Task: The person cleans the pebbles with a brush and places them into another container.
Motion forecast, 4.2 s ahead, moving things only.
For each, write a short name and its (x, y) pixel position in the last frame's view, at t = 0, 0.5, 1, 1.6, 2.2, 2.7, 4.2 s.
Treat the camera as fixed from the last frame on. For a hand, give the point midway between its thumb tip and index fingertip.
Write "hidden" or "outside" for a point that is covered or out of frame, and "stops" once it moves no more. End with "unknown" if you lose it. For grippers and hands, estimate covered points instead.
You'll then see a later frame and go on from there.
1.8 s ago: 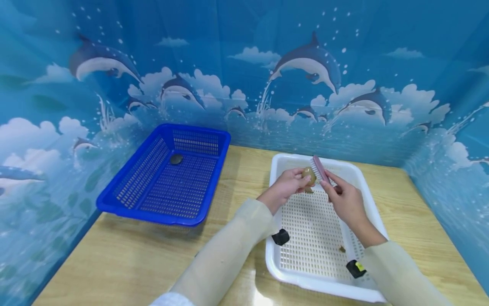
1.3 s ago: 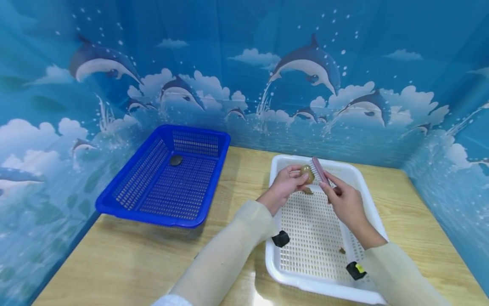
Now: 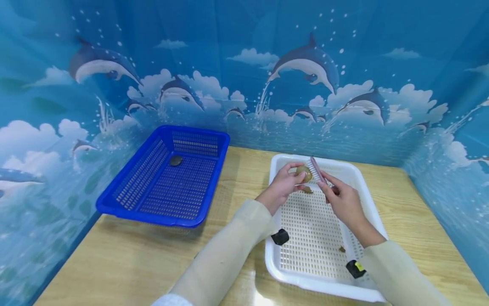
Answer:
olive-brown pebble: (304, 174) (306, 174) (310, 180) (308, 177) (305, 176) (311, 182) (305, 175)
left hand: (305, 169) (305, 172) (310, 178) (308, 174) (307, 174) (313, 178) (306, 173)

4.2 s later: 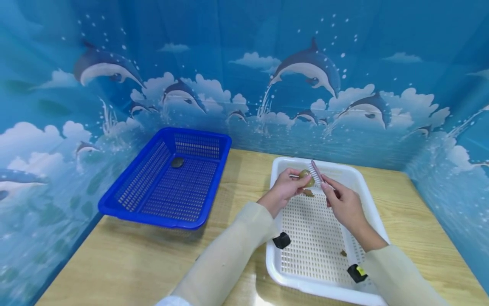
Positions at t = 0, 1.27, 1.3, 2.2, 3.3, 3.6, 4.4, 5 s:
olive-brown pebble: (306, 178) (315, 184) (315, 184) (308, 179) (305, 182) (299, 178) (264, 160) (232, 146)
left hand: (308, 176) (315, 179) (315, 179) (308, 173) (306, 175) (300, 171) (265, 154) (231, 140)
right hand: (321, 178) (324, 178) (324, 178) (319, 179) (316, 182) (312, 183) stops

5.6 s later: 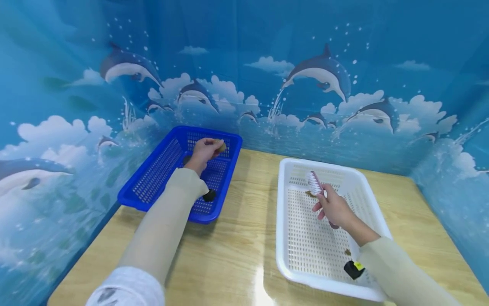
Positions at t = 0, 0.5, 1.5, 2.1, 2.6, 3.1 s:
pink scrub brush: (317, 186) (314, 192) (322, 204) (332, 213) (336, 218) hidden
olive-brown pebble: (221, 147) (208, 153) hidden hidden hidden hidden
left hand: (218, 141) (207, 150) (208, 163) stops
right hand: (317, 190) (316, 196) (325, 205) (333, 212) (333, 212) unknown

